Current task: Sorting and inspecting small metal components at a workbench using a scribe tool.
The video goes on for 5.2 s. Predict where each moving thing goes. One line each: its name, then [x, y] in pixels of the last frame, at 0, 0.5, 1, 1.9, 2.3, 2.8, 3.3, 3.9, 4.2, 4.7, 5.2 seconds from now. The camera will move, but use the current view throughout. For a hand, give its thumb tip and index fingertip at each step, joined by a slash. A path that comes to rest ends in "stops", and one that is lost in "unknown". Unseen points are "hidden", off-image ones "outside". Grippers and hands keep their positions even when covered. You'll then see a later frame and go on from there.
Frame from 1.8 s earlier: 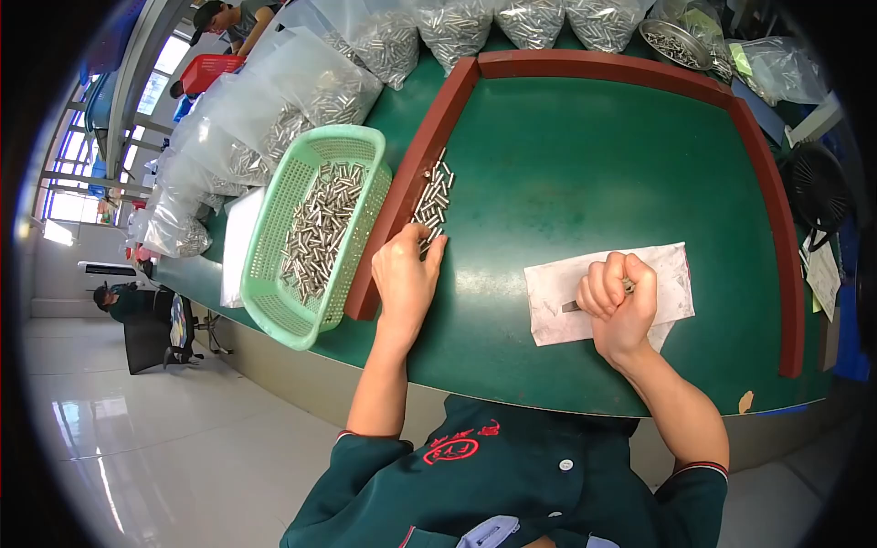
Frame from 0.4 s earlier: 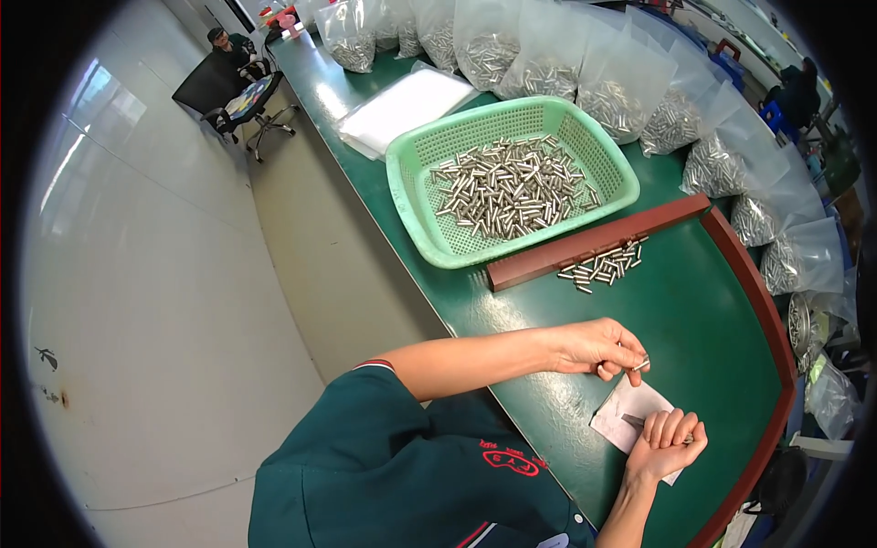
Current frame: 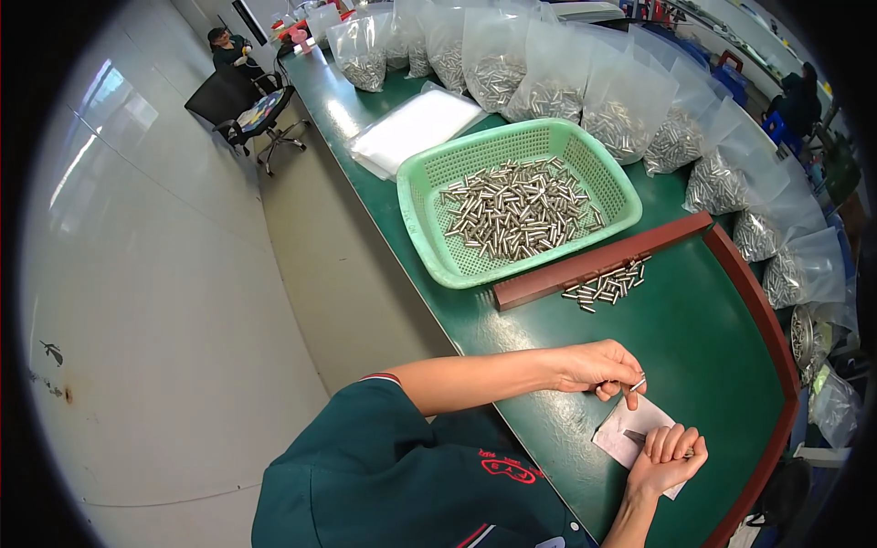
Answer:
handful of small metal sleeves: [633, 385] [624, 370] [621, 383] [614, 414] [606, 415] [607, 415] [600, 415] [619, 415] [634, 414] [661, 411] [652, 379]
left hand: [640, 381]/[637, 393] [633, 381]/[638, 383] [624, 391]/[628, 391] [607, 423]/[620, 409] [603, 418]/[609, 411] [606, 420]/[611, 411] [603, 421]/[605, 413] [607, 422]/[607, 410] [617, 421]/[614, 414] [652, 420]/[642, 418] [668, 377]/[666, 390]

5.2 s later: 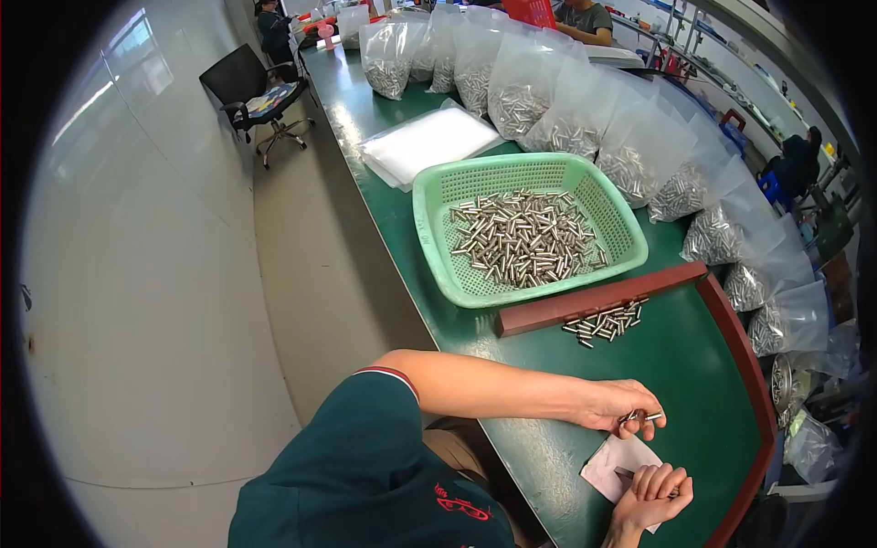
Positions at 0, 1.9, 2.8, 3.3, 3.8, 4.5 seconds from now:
left hand: [657, 415]/[654, 427] [577, 344]/[577, 335] [569, 345]/[569, 345] [562, 346]/[569, 343] [575, 345]/[580, 345] [627, 402]/[631, 404]

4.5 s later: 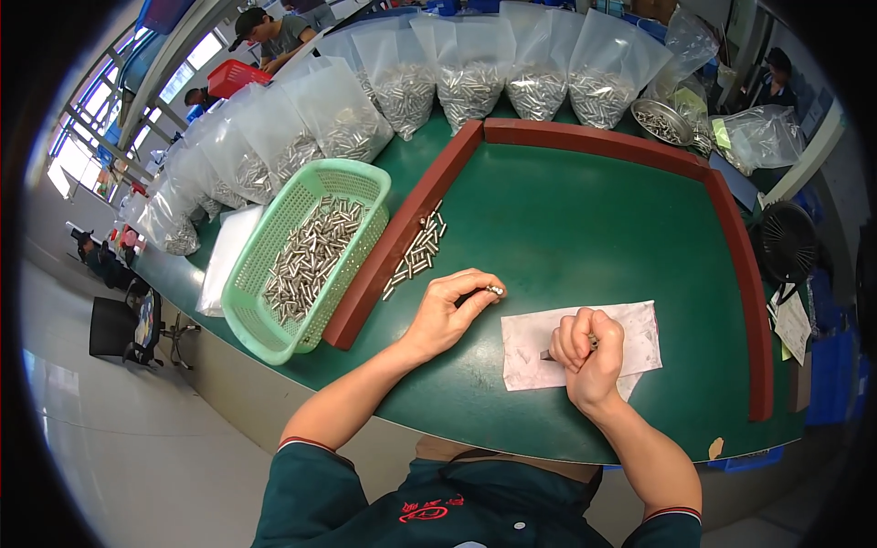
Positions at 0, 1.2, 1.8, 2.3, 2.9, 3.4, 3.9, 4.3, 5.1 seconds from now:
handful of small metal sleeves: [493, 290] [498, 304] [489, 307] [478, 301] hidden hidden hidden hidden hidden
handful of small metal sleeves: hidden hidden hidden hidden hidden hidden [438, 266] [462, 281] [517, 350]
left hand: [489, 296]/[497, 292] [488, 296]/[507, 305] [482, 292]/[506, 310] [468, 283]/[495, 298] [372, 262]/[367, 252] [417, 277]/[414, 273] [432, 275]/[433, 271] [458, 288]/[458, 281] [514, 356]/[513, 349]

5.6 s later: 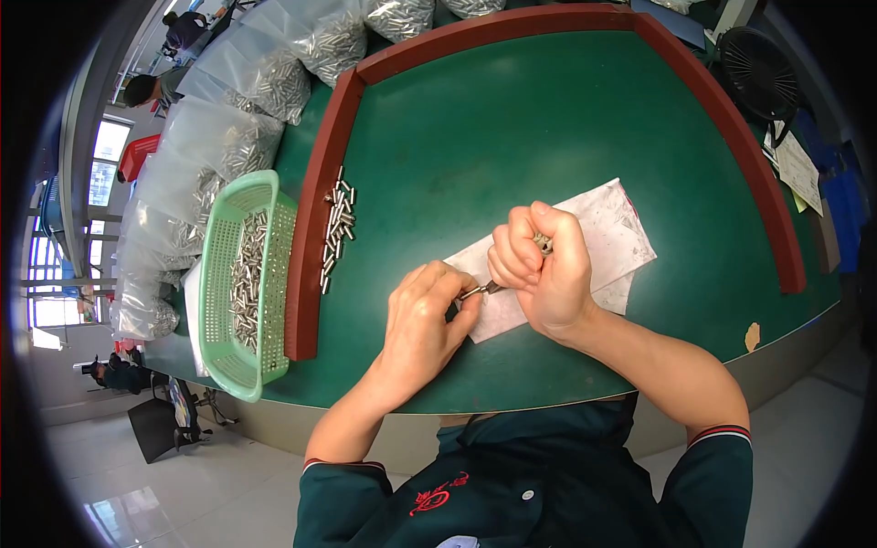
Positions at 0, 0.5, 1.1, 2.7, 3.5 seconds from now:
handful of small metal sleeves: [470, 293] [475, 294] [477, 290] [483, 284] [482, 275]
right hand: [533, 202]/[536, 262] [511, 218]/[522, 277] [545, 191]/[545, 252] [527, 195]/[534, 256] [517, 199]/[526, 256]

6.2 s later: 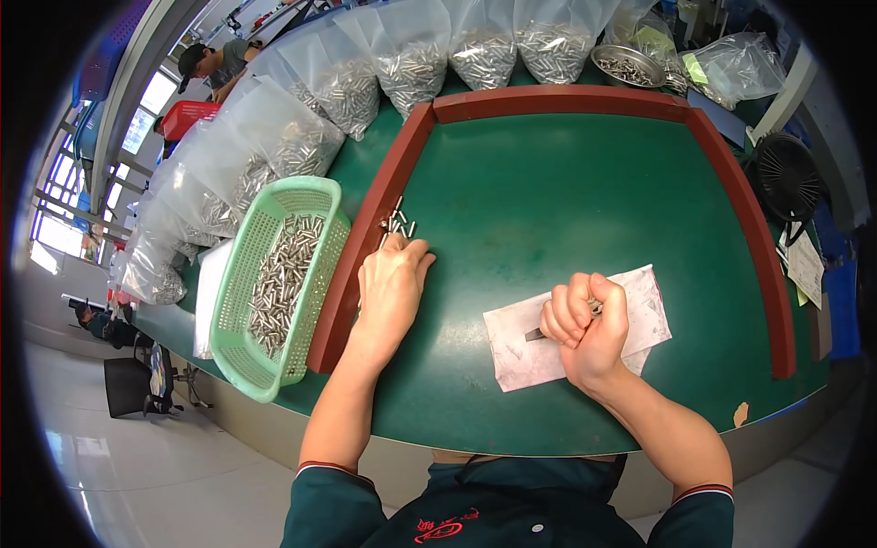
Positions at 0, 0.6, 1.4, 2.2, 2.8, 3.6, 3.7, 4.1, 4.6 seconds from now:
handful of small metal sleeves: hidden [444, 250] hidden [484, 270] [511, 326] [511, 334] [512, 334] [509, 334] [516, 332]
left hand: [423, 259]/[417, 253] [444, 257]/[436, 247] [455, 263]/[446, 263] [483, 276]/[485, 268] [502, 344]/[500, 327] [505, 343]/[500, 334] stops
right hand: [588, 275]/[586, 321] [582, 275]/[583, 320] [566, 297]/[570, 340] unknown

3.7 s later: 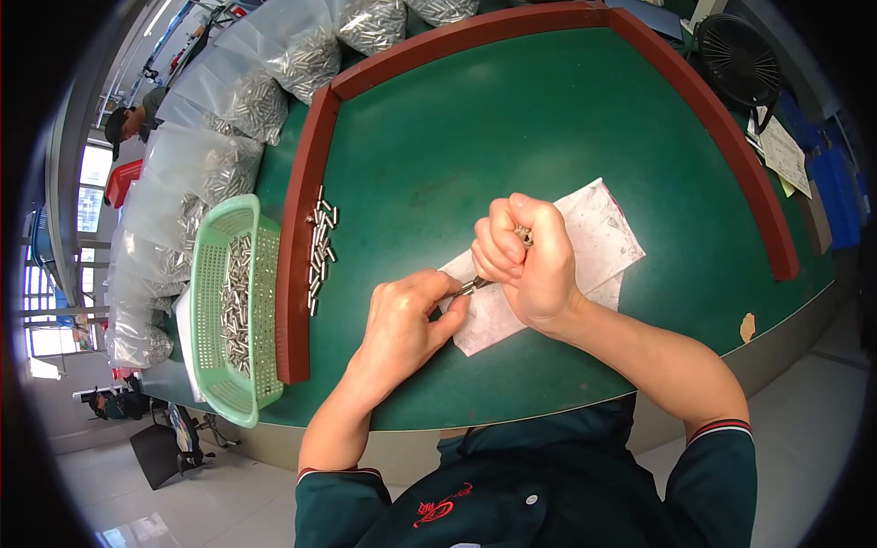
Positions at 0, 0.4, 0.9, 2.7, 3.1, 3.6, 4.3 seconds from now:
handful of small metal sleeves: [460, 292] [458, 293] [465, 289] [464, 285] [425, 256] [427, 246] [393, 267]
left hand: [458, 303]/[448, 295] [457, 303]/[449, 302] [458, 303]/[451, 297] [457, 296]/[453, 292] [437, 265]/[430, 257] [418, 246]/[432, 249] [377, 225]/[394, 259]

